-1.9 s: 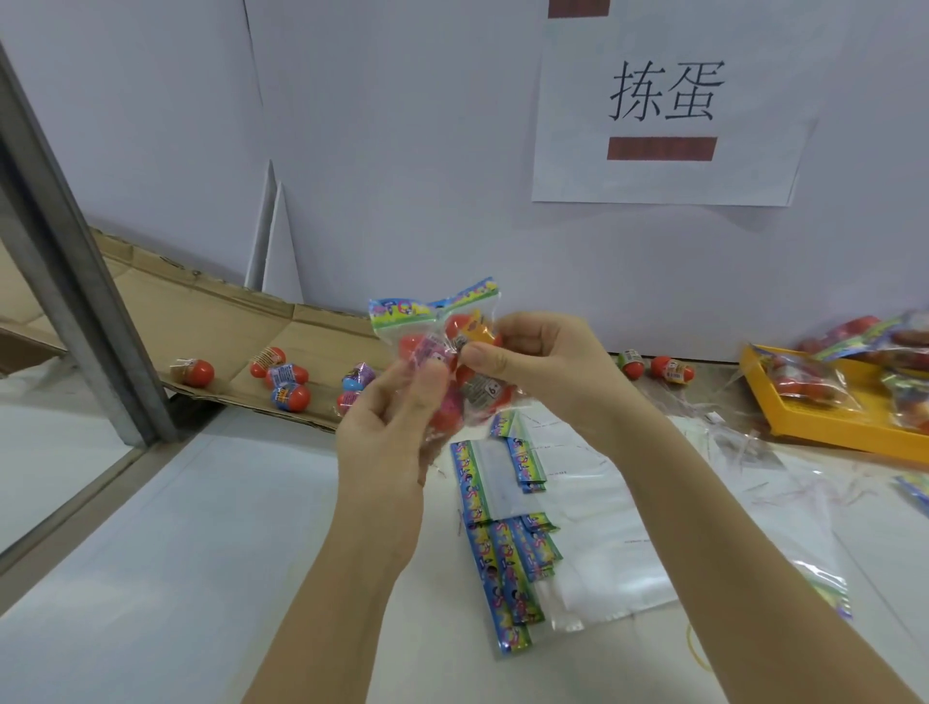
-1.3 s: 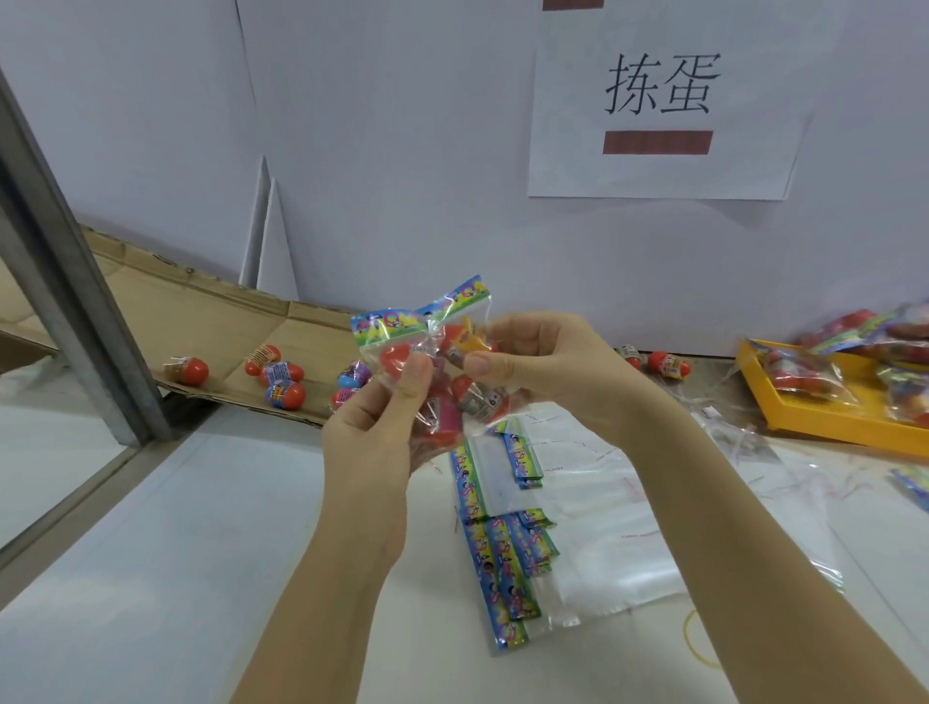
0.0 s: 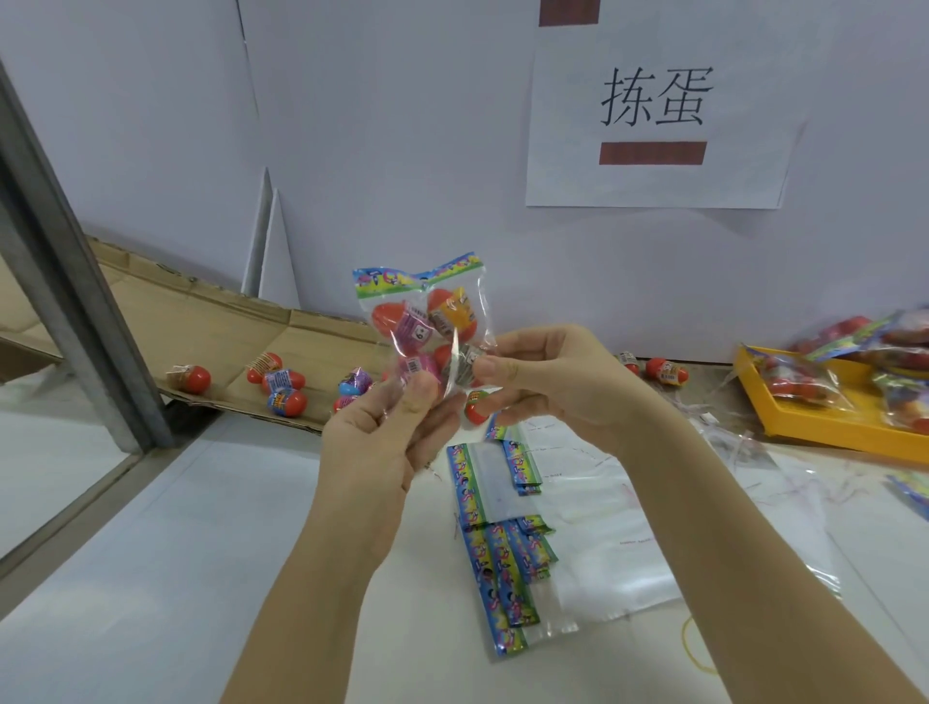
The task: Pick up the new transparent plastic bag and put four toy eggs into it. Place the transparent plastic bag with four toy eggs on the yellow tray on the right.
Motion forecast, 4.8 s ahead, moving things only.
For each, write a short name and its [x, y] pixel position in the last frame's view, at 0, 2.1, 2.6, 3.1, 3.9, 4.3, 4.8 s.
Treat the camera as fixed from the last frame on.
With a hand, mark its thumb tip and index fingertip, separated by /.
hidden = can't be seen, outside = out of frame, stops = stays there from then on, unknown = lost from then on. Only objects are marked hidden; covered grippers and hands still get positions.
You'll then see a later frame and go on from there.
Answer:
clear bag filled with colorful toy eggs: [427, 334] [648, 439] hidden hidden hidden hidden hidden
clear plastic bag with colorful header: hidden hidden hidden hidden [577, 493] [577, 488] [562, 457]
right hand: [473, 374]/[461, 365] [651, 435]/[649, 403] unknown

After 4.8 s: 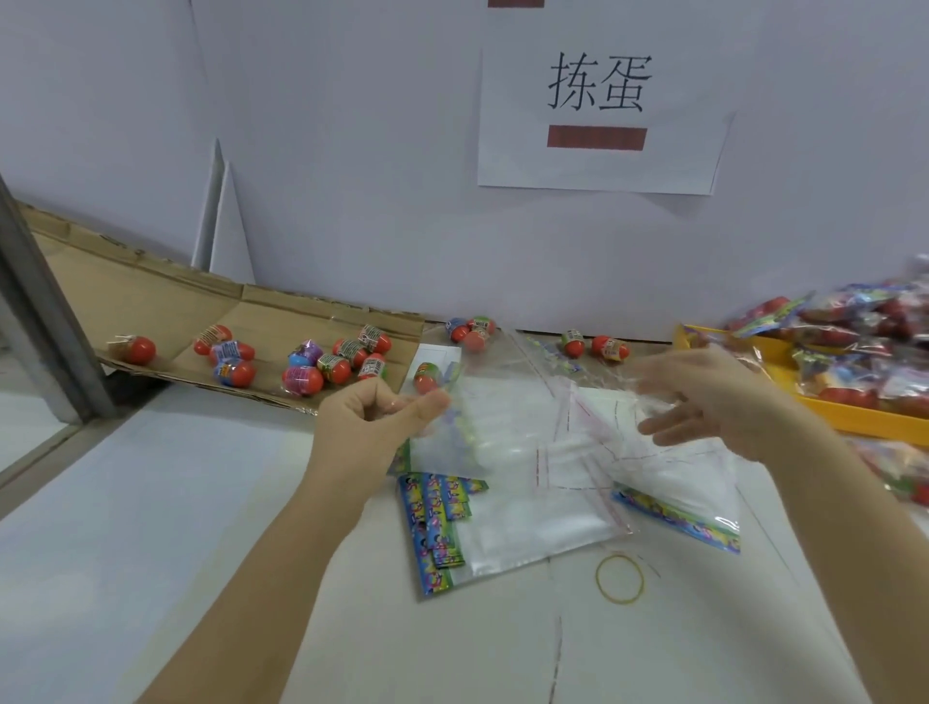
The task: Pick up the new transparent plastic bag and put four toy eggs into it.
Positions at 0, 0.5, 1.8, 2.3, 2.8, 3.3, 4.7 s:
clear plastic bag with colorful header: [486, 411] [417, 385] [501, 436] [434, 377] [368, 362] [362, 366] [434, 415]
red toy egg with gray wrapper: [372, 369] [372, 369] [372, 369] [372, 369] [396, 349] [422, 328] [470, 353]
left hand: [447, 402]/[403, 419] [397, 359]/[395, 370] [488, 418]/[487, 395] [496, 394]/[485, 343] [378, 352]/[383, 339] [385, 366]/[367, 346] [457, 434]/[451, 364]
right hand: [635, 355]/[617, 354] [749, 296]/[694, 306] [496, 367]/[493, 380] [467, 443]/[422, 346] [432, 365]/[416, 335] [401, 329]/[402, 316] [486, 349]/[467, 337]

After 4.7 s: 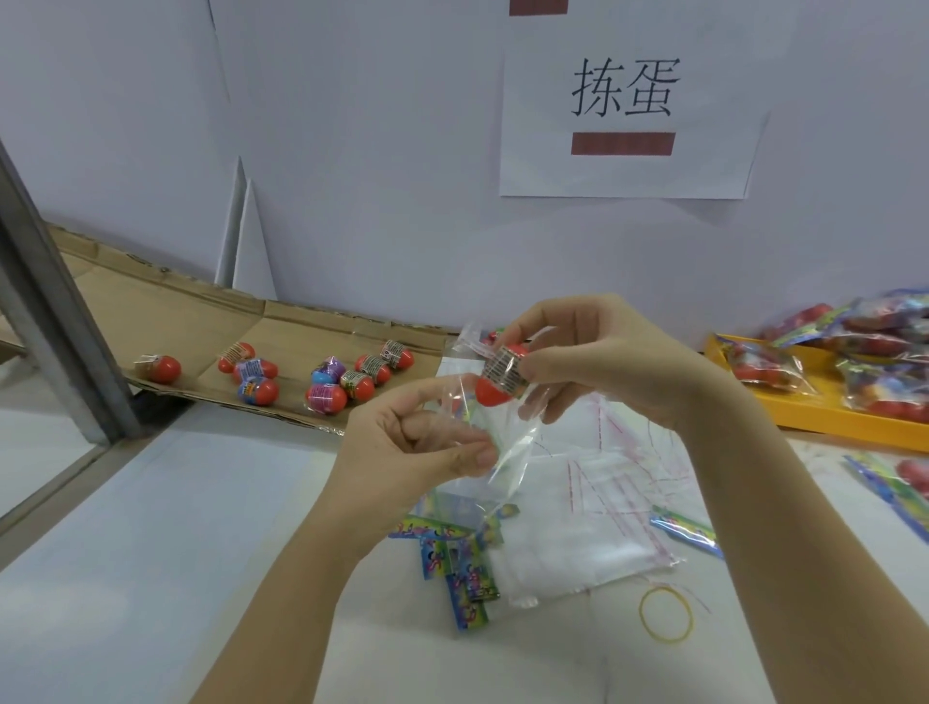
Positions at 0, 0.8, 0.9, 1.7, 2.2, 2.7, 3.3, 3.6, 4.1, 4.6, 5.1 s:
clear plastic bag with colorful header: [467, 443] [510, 463] [508, 462] [461, 445] [458, 381] [359, 359] [376, 354] [457, 381] [475, 388] [464, 376] [472, 386]
red toy egg with gray wrapper: [502, 375] [504, 360] [503, 360] [454, 455] [458, 410] [350, 397] [366, 381] [434, 413] [438, 408] [425, 405] [440, 404]
red toy egg with olive wrapper: [451, 393] [451, 393] [451, 393] [451, 393] [451, 393] [451, 393] [505, 312] [484, 242] [485, 328] [450, 360] [484, 385]
left hand: [493, 463]/[483, 386] [481, 414]/[481, 405] [483, 413]/[486, 403] [415, 367]/[414, 359] [477, 419]/[472, 395] [382, 381]/[377, 376] [406, 385]/[388, 357] [480, 431]/[455, 384] [486, 416]/[467, 375] [483, 406]/[469, 385] [489, 408]/[484, 375]
right hand: [520, 371]/[500, 358] [519, 355]/[497, 355] [517, 360]/[500, 350] [454, 429]/[455, 426] [459, 373]/[459, 376] [476, 392]/[463, 367] [485, 316]/[490, 289] [484, 253]/[487, 199] [486, 332]/[469, 293] [436, 385]/[426, 341] [437, 348]/[469, 366]

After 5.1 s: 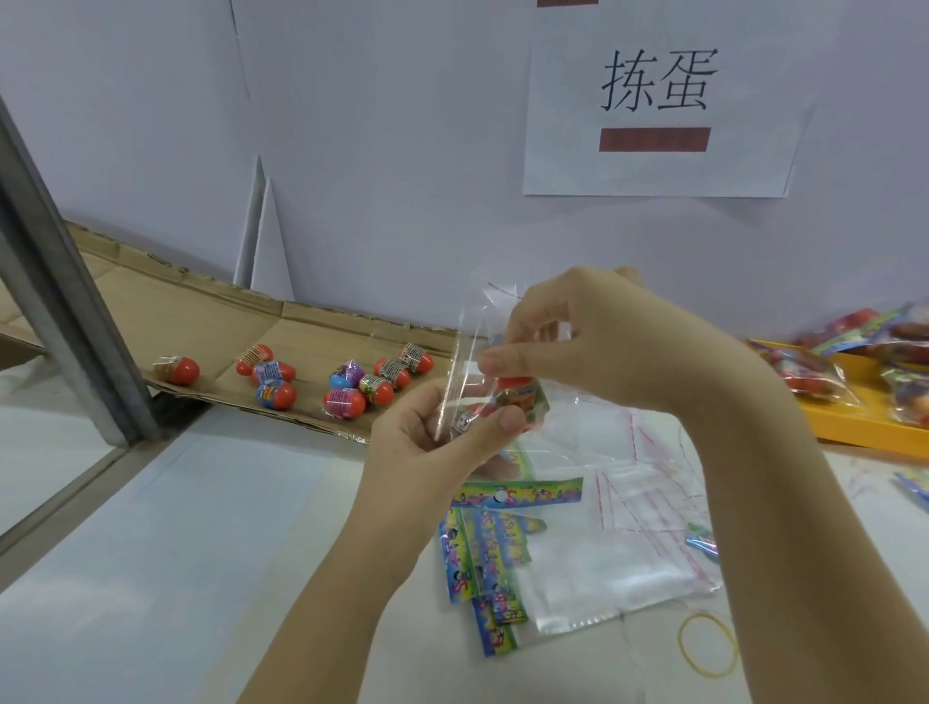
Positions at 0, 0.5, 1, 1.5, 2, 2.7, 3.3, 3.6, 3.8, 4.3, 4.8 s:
clear plastic bag with colorful header: [505, 399] [506, 390] [520, 430] [507, 417] [507, 418] [491, 394] [474, 386] [396, 362] [313, 352] [321, 372] [403, 393]
red toy egg with gray wrapper: [470, 418] [461, 416] [488, 427] [465, 430] [479, 434] [474, 398] [464, 386] [370, 366] [289, 359] [297, 368] [395, 376]
red toy egg with olive wrapper: [518, 398] [518, 392] [539, 426] [525, 439] [526, 465] [513, 420] [498, 417] [416, 386] [331, 374] [332, 383] [412, 414]
red toy egg with green wrapper: [392, 372] [392, 372] [392, 372] [392, 372] [392, 372] [392, 372] [392, 372] [392, 372] [392, 372] [433, 343] [504, 283]
red toy egg with gray wrapper: [415, 359] [415, 359] [415, 359] [415, 359] [415, 359] [415, 359] [415, 359] [415, 359] [415, 359] [440, 355] [482, 440]
left hand: [524, 424]/[517, 387] [518, 438]/[522, 409] [543, 453]/[548, 428] [527, 453]/[523, 399] [535, 460]/[507, 386] [448, 391]/[477, 376] [486, 407]/[490, 377] [412, 382]/[409, 371] [311, 358]/[322, 351] [307, 365]/[310, 349] [394, 373]/[419, 359]
right hand: [469, 358]/[499, 376] [467, 334]/[514, 372] [487, 353]/[522, 375] [465, 329]/[505, 387] [485, 333]/[507, 408] [492, 307]/[482, 360] [487, 280]/[479, 339] [565, 233]/[544, 252] [480, 344]/[459, 295] [417, 357]/[411, 336] [495, 303]/[513, 261]

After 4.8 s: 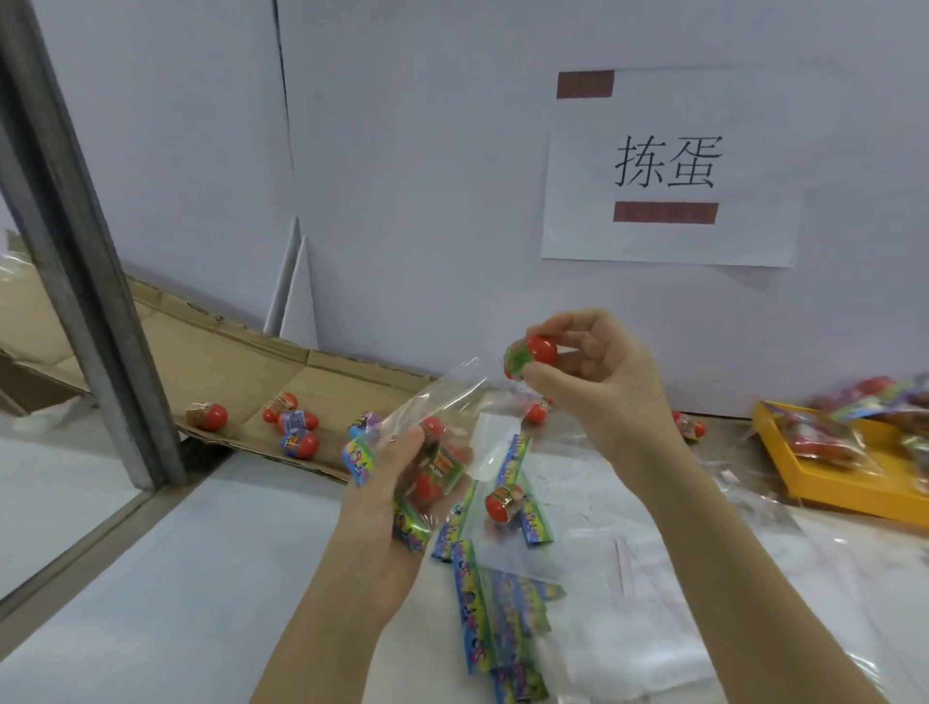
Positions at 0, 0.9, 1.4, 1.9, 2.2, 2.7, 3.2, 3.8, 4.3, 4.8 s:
clear plastic bag with colorful header: [428, 453] [458, 472] [451, 476] [447, 466] [441, 459] [455, 457] [460, 465] [465, 467] [472, 460] [524, 536]
red toy egg with gray wrapper: [421, 435] [437, 464] [441, 467] [414, 451] [420, 455] [430, 461] [433, 467] [437, 464] [444, 466] [494, 541]
red toy egg with olive wrapper: [437, 475] [472, 507] [459, 514] [452, 505] [431, 491] [460, 499] [462, 509] [466, 508] [473, 495] [548, 548]
red toy egg with green wrapper: [530, 356] [493, 428] [474, 428] [464, 441] [447, 445] [477, 440] [477, 443] [472, 430] [472, 419] [503, 479]
red toy egg with gray wrapper: [504, 502] [504, 502] [504, 502] [504, 502] [500, 498] [560, 355] [510, 414] [507, 446] [520, 442] [561, 474]
left hand: [422, 434]/[443, 419] [491, 467]/[489, 431] [462, 444]/[477, 426] [447, 440]/[465, 426] [426, 431]/[441, 428] [481, 471]/[467, 430] [487, 478]/[486, 446] [491, 472]/[492, 436] [462, 453]/[476, 417] [450, 430]/[534, 454]
right hand: [519, 369]/[537, 333] [489, 443]/[503, 417] [479, 441]/[483, 420] [507, 376]/[486, 366] [512, 508]/[466, 481] [561, 353]/[558, 321] [513, 413]/[510, 387] [508, 451]/[501, 419] [508, 414]/[505, 411] [514, 423]/[508, 419]

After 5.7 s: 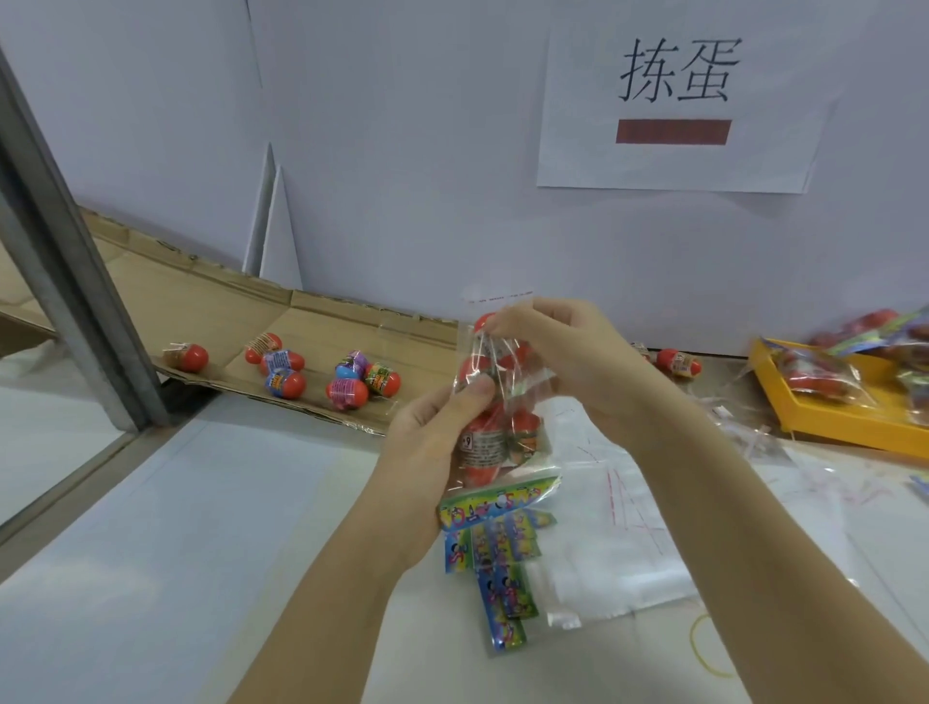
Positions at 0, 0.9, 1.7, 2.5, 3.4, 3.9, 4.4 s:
clear plastic bag with colorful header: [496, 414] [476, 398] [459, 395] [481, 396] [490, 436] [501, 436] [455, 445]
red toy egg with gray wrapper: [480, 450] [461, 431] [445, 432] [464, 439] [474, 462] [480, 475] [434, 468]
red toy egg with olive wrapper: [520, 434] [504, 418] [490, 418] [510, 424] [505, 462] [517, 466] [475, 454]
red toy egg with green wrapper: [479, 375] [464, 366] [434, 371] [459, 379] [485, 411] [486, 411] [435, 411]
red toy egg with gray wrapper: [504, 348] [507, 369] [477, 359] [505, 365] [516, 388] [522, 403] [471, 402]
thin adhesive backing strip: [501, 298] [467, 279] [434, 285] [457, 290] [457, 318] [493, 321] [542, 332]
left hand: [497, 396]/[510, 393] [461, 355]/[484, 360] [445, 359]/[460, 372] [428, 359]/[459, 348] [456, 374]/[457, 321] [452, 377]/[471, 322] [392, 376]/[399, 345]
right hand: [476, 325]/[472, 343] [478, 356]/[472, 359] [477, 396]/[469, 402] [489, 318]/[499, 331] [466, 309]/[463, 315] [510, 289]/[504, 300] [603, 314]/[599, 321]

